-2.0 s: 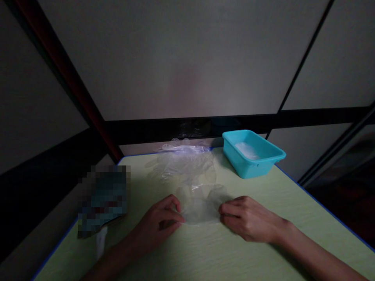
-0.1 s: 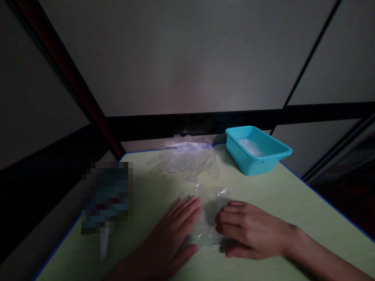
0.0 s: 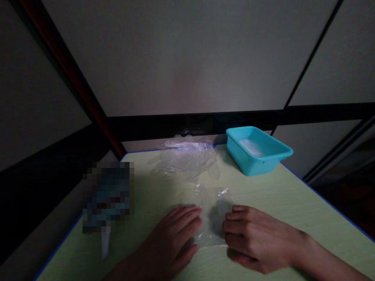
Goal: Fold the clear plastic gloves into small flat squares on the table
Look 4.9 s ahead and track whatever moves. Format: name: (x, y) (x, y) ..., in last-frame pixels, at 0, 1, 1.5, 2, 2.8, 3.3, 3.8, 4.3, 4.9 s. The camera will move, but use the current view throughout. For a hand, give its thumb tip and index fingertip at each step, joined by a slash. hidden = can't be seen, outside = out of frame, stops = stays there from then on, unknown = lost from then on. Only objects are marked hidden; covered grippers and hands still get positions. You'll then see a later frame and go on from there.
clear plastic glove: (207, 219) (207, 217) (206, 225) (204, 228) (210, 225) (208, 223) stops
left hand: (191, 245)/(206, 224) (190, 249)/(205, 228) (185, 225)/(190, 228) (190, 202)/(186, 208) (211, 214)/(212, 190) (214, 227)/(206, 193) (196, 240)/(193, 202) (209, 256)/(215, 210) (194, 263)/(203, 214)
right hand: (231, 258)/(235, 252) (232, 236)/(231, 239) (240, 209)/(244, 214) (224, 201)/(226, 197) (220, 204)/(209, 190) (212, 215)/(203, 190) (210, 218)/(203, 190) stops

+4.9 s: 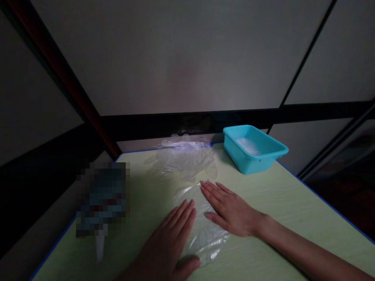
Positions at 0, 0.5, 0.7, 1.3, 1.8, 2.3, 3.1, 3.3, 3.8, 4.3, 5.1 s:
left hand: (192, 262)/(201, 213) (177, 215)/(183, 213) (177, 214)/(181, 215) (178, 214)/(183, 216) (173, 211)/(178, 213) (186, 251)/(194, 234) (188, 242)/(196, 248) (180, 235)/(190, 234) (172, 223)/(180, 219) (177, 226)/(185, 224) (213, 179)/(213, 173)
right hand: (207, 219)/(200, 189) (232, 214)/(232, 220) (238, 223)/(242, 230) (237, 224)/(246, 229) (243, 217)/(238, 224) (245, 218)/(235, 223) (221, 242)/(225, 238) (220, 228)/(225, 236) (223, 223)/(223, 230) (233, 198)/(236, 204) (238, 216)/(241, 214)

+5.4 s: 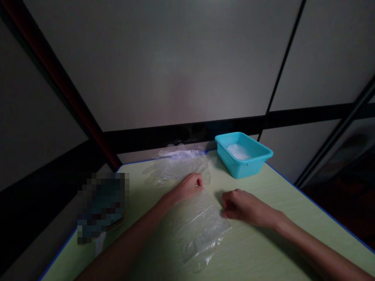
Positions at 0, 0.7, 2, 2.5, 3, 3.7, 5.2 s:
clear plastic glove: (199, 226) (197, 221) (194, 221) (196, 228) (206, 227) (209, 237) (204, 239)
right hand: (225, 216)/(228, 213) (222, 217)/(226, 215) (222, 199)/(216, 200) (218, 209)/(209, 200) (220, 203)/(209, 194) (215, 214)/(204, 194) (210, 226)/(202, 197)

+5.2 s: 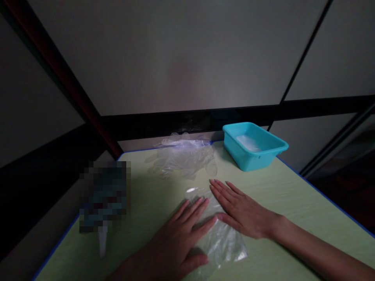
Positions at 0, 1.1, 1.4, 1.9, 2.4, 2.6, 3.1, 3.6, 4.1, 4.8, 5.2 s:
clear plastic glove: (212, 231) (210, 228) (210, 228) (209, 223) (209, 223) (208, 223) (207, 222) (206, 220) stops
left hand: (210, 263)/(219, 218) (185, 212)/(192, 217) (189, 215)/(194, 222) (189, 215)/(193, 223) (188, 216)/(194, 223) (188, 217)/(193, 224) (188, 217)/(194, 223) (189, 219)/(194, 224) stops
right hand: (217, 219)/(209, 189) (243, 262)/(244, 261) (243, 254)/(245, 258) (243, 252)/(241, 255) (237, 244)/(238, 248) (235, 245)/(237, 249) (233, 236)/(233, 240) (229, 224)/(232, 233) (229, 226)/(230, 234) stops

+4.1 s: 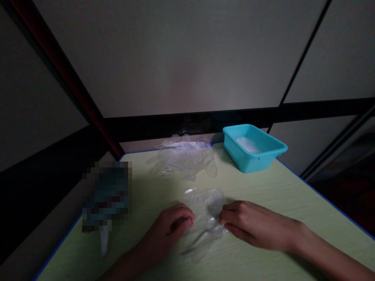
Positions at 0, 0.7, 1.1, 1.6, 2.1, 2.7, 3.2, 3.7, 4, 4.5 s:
clear plastic glove: (205, 219) (205, 219) (205, 219) (205, 216) (205, 210) (206, 213) stops
right hand: (228, 226)/(229, 234) (228, 225)/(228, 233) (228, 225)/(227, 233) (224, 220)/(221, 226) (223, 204)/(217, 208) (222, 212)/(215, 214) (220, 227)/(213, 223) stops

